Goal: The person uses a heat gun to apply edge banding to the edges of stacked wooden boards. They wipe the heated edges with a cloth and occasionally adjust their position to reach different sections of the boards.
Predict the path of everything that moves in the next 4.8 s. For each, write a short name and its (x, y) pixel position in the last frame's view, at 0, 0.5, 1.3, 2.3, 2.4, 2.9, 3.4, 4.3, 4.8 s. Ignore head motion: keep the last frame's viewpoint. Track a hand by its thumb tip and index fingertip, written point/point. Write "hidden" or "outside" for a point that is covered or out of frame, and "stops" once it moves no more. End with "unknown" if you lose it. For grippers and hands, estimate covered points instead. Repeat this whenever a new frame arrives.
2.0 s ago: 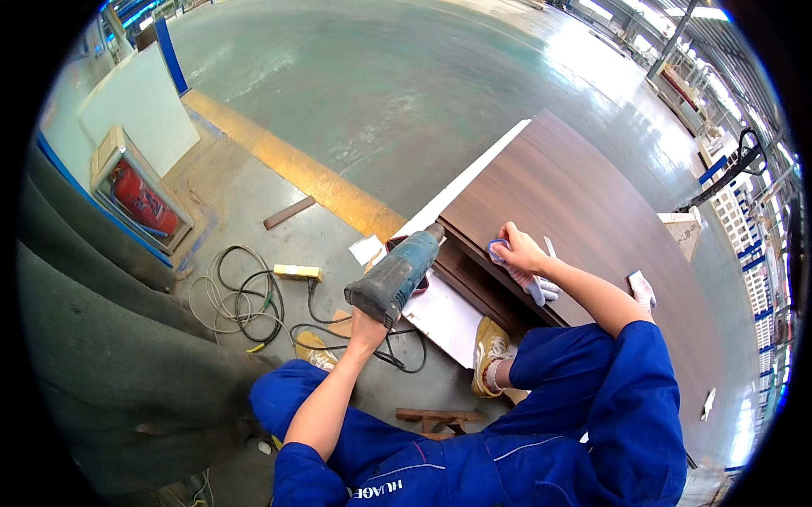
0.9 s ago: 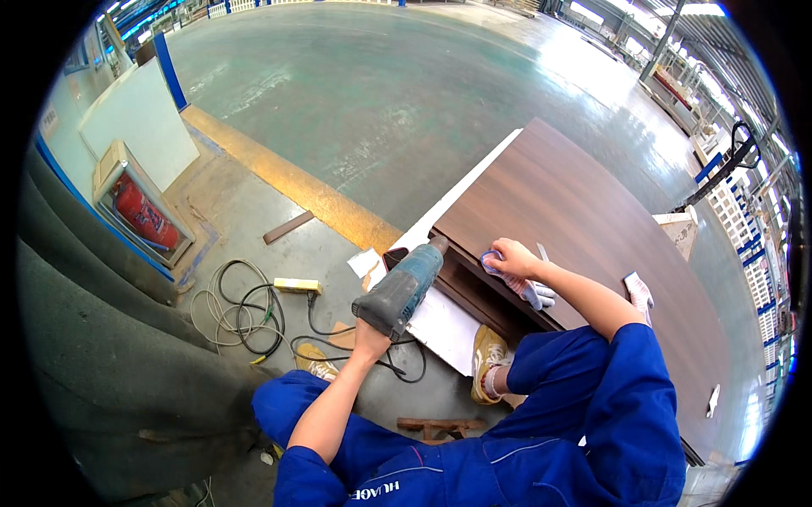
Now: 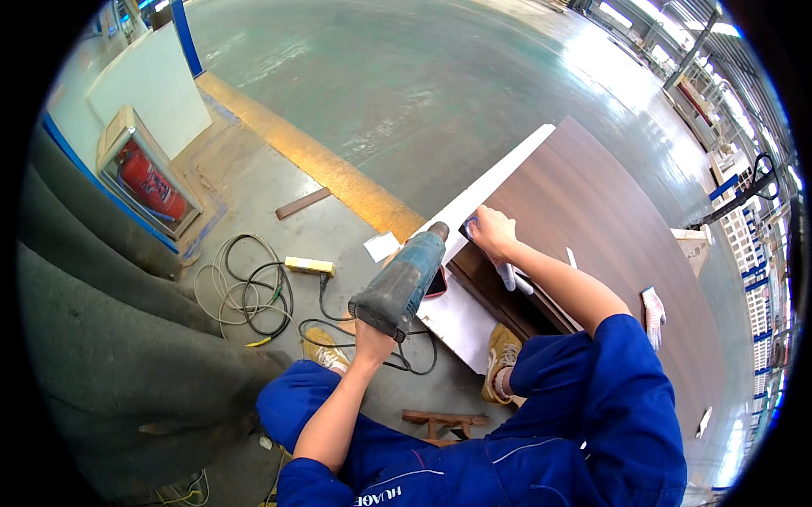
blue-gray Bosch heat gun: (401, 281) (389, 280) (397, 278) (416, 275) (422, 284) (421, 284) (436, 289) (408, 260) (403, 260)
white and pink work glove with gray fingers: (502, 267) (511, 273) (521, 284) (553, 308) stops
left hand: (405, 322)/(394, 297) (393, 314)/(385, 296) (399, 318)/(396, 313) (415, 318)/(414, 316) (420, 322)/(419, 312) (420, 321)/(414, 309) (431, 322)/(426, 302) (411, 303)/(412, 298) (410, 301)/(409, 295)
right hand: (475, 224)/(482, 220) (480, 229)/(490, 227) (498, 247)/(504, 244) (522, 286)/(524, 274) stops

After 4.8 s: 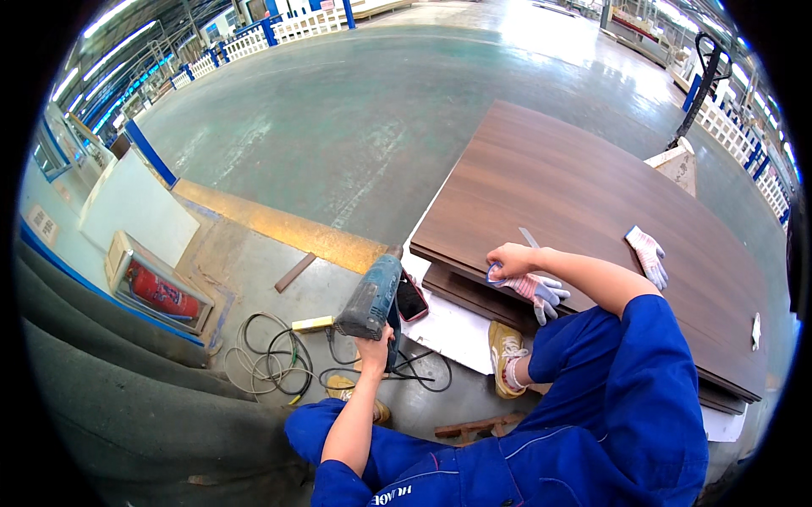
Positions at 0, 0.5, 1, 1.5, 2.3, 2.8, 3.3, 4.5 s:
blue-gray Bosch heat gun: (372, 295) (367, 294) (365, 291) (372, 295) (377, 311) (337, 311) (345, 310) (353, 309)
white and pink work glove with gray fingers: (533, 289) (533, 290) (532, 290) (532, 289) (513, 296) (455, 275) (476, 283) (431, 265)
left hand: (389, 329)/(387, 323) (387, 329)/(386, 323) (385, 327)/(383, 322) (393, 330)/(391, 326) (396, 347)/(393, 341) (360, 338)/(361, 341) (367, 342)/(365, 339) (369, 344)/(369, 342)
right hand: (494, 278)/(493, 267) (493, 278)/(494, 267) (493, 278)/(493, 267) (493, 277)/(493, 266) (475, 267)/(477, 261) (424, 242)/(427, 237) (452, 255)/(461, 250) (416, 226)/(428, 225)

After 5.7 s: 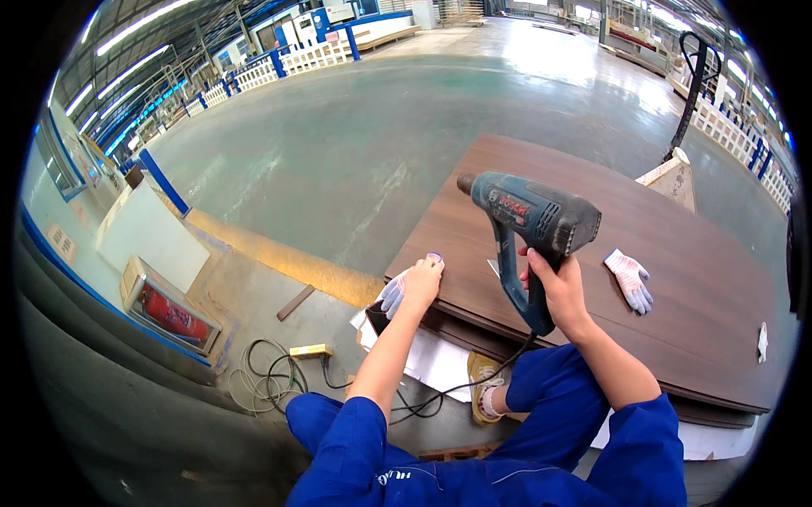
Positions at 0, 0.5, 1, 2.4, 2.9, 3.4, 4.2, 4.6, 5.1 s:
blue-gray Bosch heat gun: (530, 215) (444, 263) (428, 274) (398, 248) (404, 260) (441, 231) (460, 236) (467, 235) (480, 227)
white and pink work glove with gray fingers: (396, 290) (384, 300) (412, 303) (412, 303) (410, 302) (434, 306) (422, 298) (398, 300) (397, 384)
left hand: (439, 273)/(439, 262) (366, 296)/(375, 292) (381, 299)/(392, 290) (369, 298)/(391, 290) (391, 298)/(394, 290) (424, 290)/(418, 297) (397, 282)/(397, 288) (378, 284)/(376, 288) (380, 350)/(384, 360)
right hand: (532, 253)/(527, 251) (456, 292)/(462, 281) (434, 296)/(446, 283) (408, 272)/(421, 266) (411, 282)/(425, 272) (453, 260)/(462, 253) (473, 267)/(480, 257) (484, 268)/(488, 260) (496, 254)/(497, 257)

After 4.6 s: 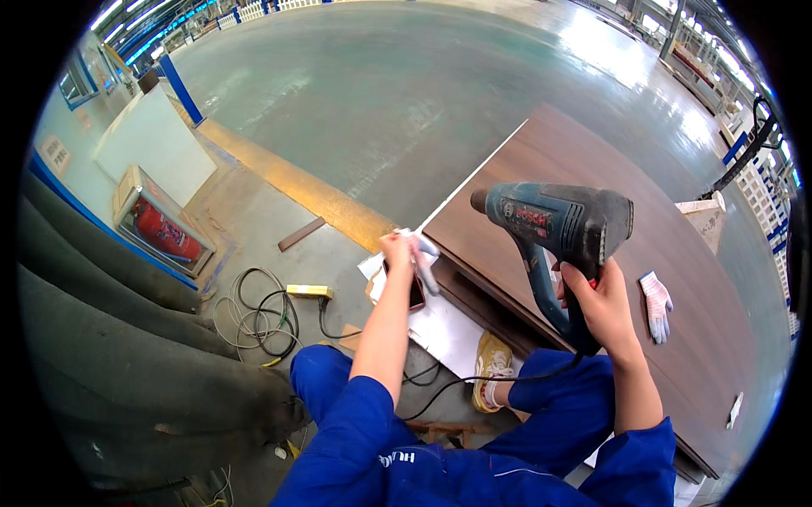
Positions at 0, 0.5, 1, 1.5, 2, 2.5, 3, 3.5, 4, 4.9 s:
blue-gray Bosch heat gun: (556, 223) (572, 220) (566, 216) (586, 212) (599, 210) (619, 192) (669, 205) (652, 208) (498, 241) (469, 225)
white and pink work glove with gray fingers: (422, 257) (398, 345) (408, 331) (409, 290) (423, 273) (386, 246) (509, 238) (429, 272) (389, 282) (418, 262)
smartphone in a red case: (414, 292) (414, 292) (407, 278) (424, 239) (450, 222) (404, 191) (540, 200) (519, 194) stops
left hand: (405, 234)/(401, 238) (388, 305)/(389, 316) (415, 296)/(403, 292) (423, 262)/(421, 257) (448, 243)/(445, 236) (389, 207)/(394, 205) (524, 199)/(525, 203) (429, 222)/(435, 235) (386, 276)/(389, 269) (414, 250)/(408, 247)
right hand: (567, 268)/(570, 259) (585, 257)/(578, 258) (580, 259)/(576, 252) (599, 250)/(600, 243) (605, 247)/(610, 241) (629, 241)/(628, 228) (671, 264)/(664, 245) (658, 262)/(650, 243) (511, 277)/(514, 268) (476, 254)/(488, 247)

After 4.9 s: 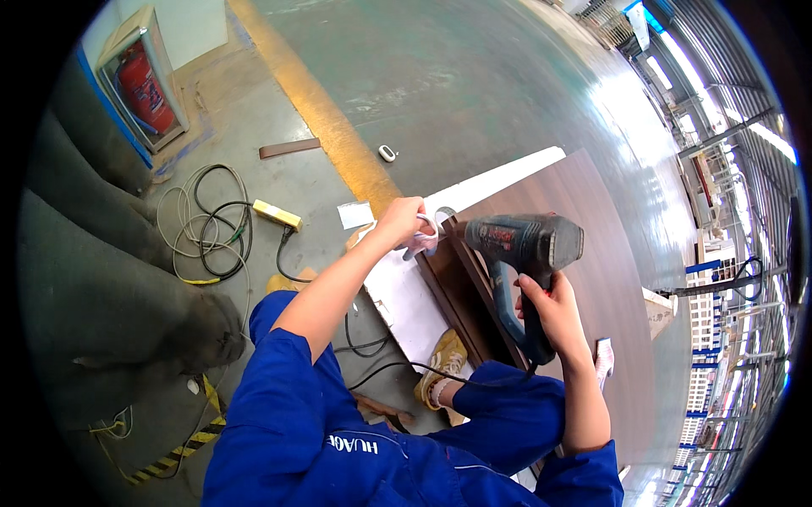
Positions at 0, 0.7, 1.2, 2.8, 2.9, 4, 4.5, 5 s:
blue-gray Bosch heat gun: (523, 243) (520, 239) (529, 240) (572, 263) (572, 263) (534, 256) (554, 252) (633, 340)
white and pink work glove with gray fingers: (421, 238) (415, 250) (434, 245) (438, 253) (438, 253) (451, 277) (441, 254) (391, 179)
left hand: (422, 224)/(417, 219) (428, 237)/(415, 227) (447, 236)/(432, 228) (444, 216)/(445, 220) (443, 215)/(445, 220) (455, 245)/(454, 246) (445, 224)/(446, 220) (403, 173)/(403, 169)
right hand: (522, 277)/(527, 270) (521, 276)/(527, 269) (530, 277)/(533, 270) (566, 301)/(566, 296) (565, 303)/(565, 297) (533, 297)/(537, 286) (546, 292)/(547, 289) (609, 375)/(607, 365)

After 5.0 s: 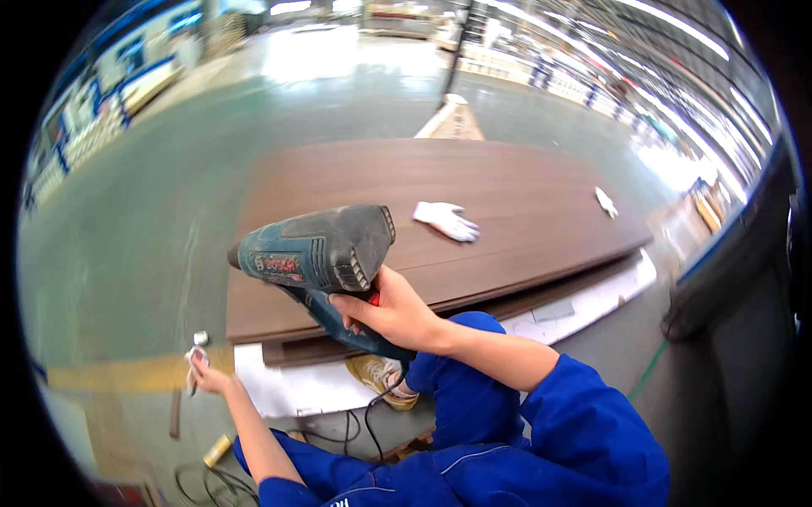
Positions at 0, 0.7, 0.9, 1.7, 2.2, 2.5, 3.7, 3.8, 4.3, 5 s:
blue-gray Bosch heat gun: (315, 253) (411, 237) (425, 237) (405, 275) (466, 273) (456, 276) (404, 307) (402, 311) (438, 280) (552, 270)
white and pink work glove with gray fingers: (195, 366) (312, 375) (333, 326) (399, 330) hidden hidden (411, 258) (408, 268) (383, 255) (360, 242)
left hand: (192, 356)/(191, 352) (306, 368)/(310, 347) (333, 340)/(310, 306) (416, 360)/(417, 350) (423, 336)/(429, 319) (433, 349)/(439, 330) (393, 266)/(394, 251) (395, 257)/(394, 240) (414, 348)/(412, 326) (368, 227)/(368, 217)
right hand: (335, 299)/(338, 287) (414, 276)/(407, 279) (408, 290)/(413, 283) (408, 325)/(408, 309) (460, 312)/(491, 262) (453, 313)/(486, 263) (431, 324)/(439, 291) (430, 326)/(436, 294) (449, 313)/(480, 266) (518, 308)/(527, 287)

